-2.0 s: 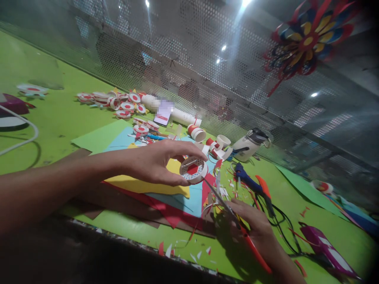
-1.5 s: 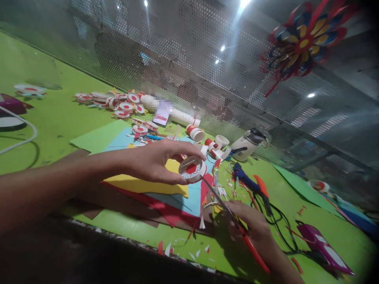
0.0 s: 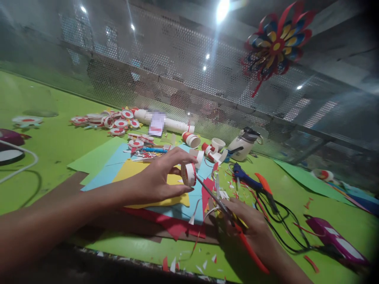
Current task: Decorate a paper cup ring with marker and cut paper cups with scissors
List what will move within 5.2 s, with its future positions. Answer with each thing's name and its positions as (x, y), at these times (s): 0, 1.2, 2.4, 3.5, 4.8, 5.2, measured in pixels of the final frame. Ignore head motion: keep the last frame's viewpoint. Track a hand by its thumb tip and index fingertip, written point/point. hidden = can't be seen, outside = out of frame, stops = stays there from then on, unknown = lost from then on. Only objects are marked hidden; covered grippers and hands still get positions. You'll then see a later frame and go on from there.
scissors with orange and yellow handles: (231, 218) (233, 219) (239, 207) (240, 231) (238, 226) (236, 224)
left hand: (190, 187)/(200, 169) (193, 189)/(198, 168) (189, 182)/(198, 160) (188, 174)/(201, 183) (187, 172)/(194, 183) (186, 175)/(193, 183)
right hand: (222, 220)/(216, 205) (225, 221)/(217, 205) (232, 211)/(226, 201) (231, 244)/(224, 238) (240, 240)/(219, 231) (241, 238)/(225, 231)

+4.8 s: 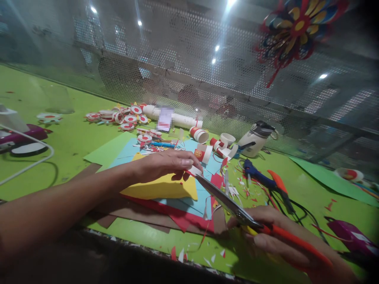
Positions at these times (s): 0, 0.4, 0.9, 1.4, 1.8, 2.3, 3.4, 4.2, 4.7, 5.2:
red and white paper cup ring: (193, 170) (193, 171) (193, 172) (193, 171) (193, 172) (193, 172) (197, 162) (192, 162) stops
scissors with orange and yellow handles: (249, 222) (247, 220) (246, 221) (245, 222) (245, 221) (246, 223) (242, 214) (236, 207) stops
left hand: (194, 165)/(202, 176) (193, 167)/(201, 176) (195, 166)/(203, 177) (196, 164)/(202, 176) (196, 166)/(201, 177) (196, 166)/(202, 176) (197, 173)/(204, 157) (195, 171)/(200, 151) (191, 170)/(197, 152) (192, 168)/(196, 151)
right hand: (252, 237)/(228, 226) (252, 235)/(234, 226) (253, 239)/(230, 229) (250, 238)/(230, 231) (249, 236)/(228, 231) (249, 238)/(230, 230) (234, 219)/(224, 215) (230, 217)/(226, 195) (237, 216)/(227, 196) (239, 218)/(228, 198)

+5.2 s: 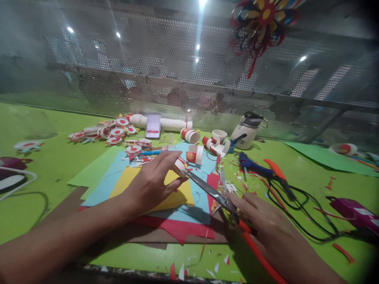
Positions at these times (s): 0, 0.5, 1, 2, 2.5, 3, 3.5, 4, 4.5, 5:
red and white paper cup ring: (180, 167) (181, 169) (182, 170) (182, 172) (181, 170) (182, 172) (180, 174) (181, 174) (185, 175) (182, 185)
scissors with orange and yellow handles: (231, 208) (233, 210) (234, 213) (235, 213) (234, 213) (235, 213) (234, 209) (246, 200) (251, 197) (254, 183)
left hand: (181, 174)/(183, 155) (181, 174)/(186, 154) (182, 177)/(186, 155) (185, 180)/(187, 157) (183, 178)/(186, 156) (185, 180)/(187, 157) (181, 182)/(189, 158) (185, 185)/(188, 159) (187, 186)/(196, 161) (177, 178)/(198, 177)
right hand: (238, 218)/(224, 198) (239, 220)/(222, 200) (238, 220)/(221, 205) (236, 221)/(222, 201) (237, 220)/(220, 200) (236, 221)/(222, 199) (244, 216)/(227, 197) (243, 202)/(234, 189) (242, 204)/(237, 186) (257, 189)/(244, 172)

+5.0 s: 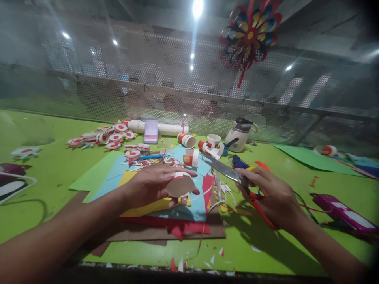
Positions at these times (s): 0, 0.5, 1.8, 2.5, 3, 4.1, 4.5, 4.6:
red and white paper cup ring: (181, 185) (182, 187) (183, 189) (184, 188) (184, 189) stops
scissors with orange and yellow handles: (244, 182) (230, 189) (230, 190) (228, 191) (229, 192) (229, 194) (229, 192) (232, 188)
left hand: (176, 178)/(195, 177) (178, 178)/(193, 181) (179, 180)/(194, 187) (180, 179)/(194, 186) (180, 179)/(194, 189) (183, 180)/(194, 193) (182, 180)/(196, 191) (182, 180)/(199, 187)
right hand: (247, 187)/(235, 172) (241, 188)/(225, 177) (241, 188)/(225, 180) (239, 190)/(224, 179) (239, 190)/(225, 180) (240, 192)/(225, 181) (241, 191)/(226, 181) (243, 190)/(228, 180)

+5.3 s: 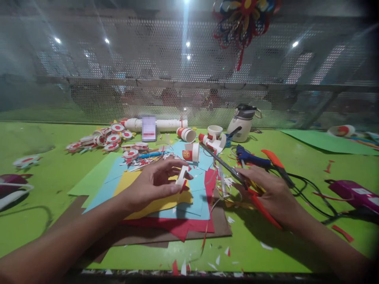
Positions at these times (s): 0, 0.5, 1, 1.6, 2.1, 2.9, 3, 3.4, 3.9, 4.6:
red and white paper cup ring: (182, 177) (178, 166) (171, 163) (172, 170) (173, 172) (174, 175) stops
scissors with orange and yellow handles: (243, 181) (232, 196) (224, 194) (223, 196) (223, 196) (224, 199) (224, 199) (225, 200) stops
left hand: (184, 188)/(190, 168) (182, 177)/(181, 152) (175, 173)/(176, 153) (177, 180)/(177, 165) (176, 182)/(177, 167) (177, 185)/(182, 158) (177, 185)/(182, 159) (178, 185)/(182, 158) stops
right hand: (236, 189)/(233, 176) (231, 202)/(221, 191) (237, 203)/(221, 187) (238, 204)/(222, 193) (237, 205)/(220, 193) (239, 206)/(220, 197) (238, 207)/(220, 198) (234, 209)/(217, 196) stops

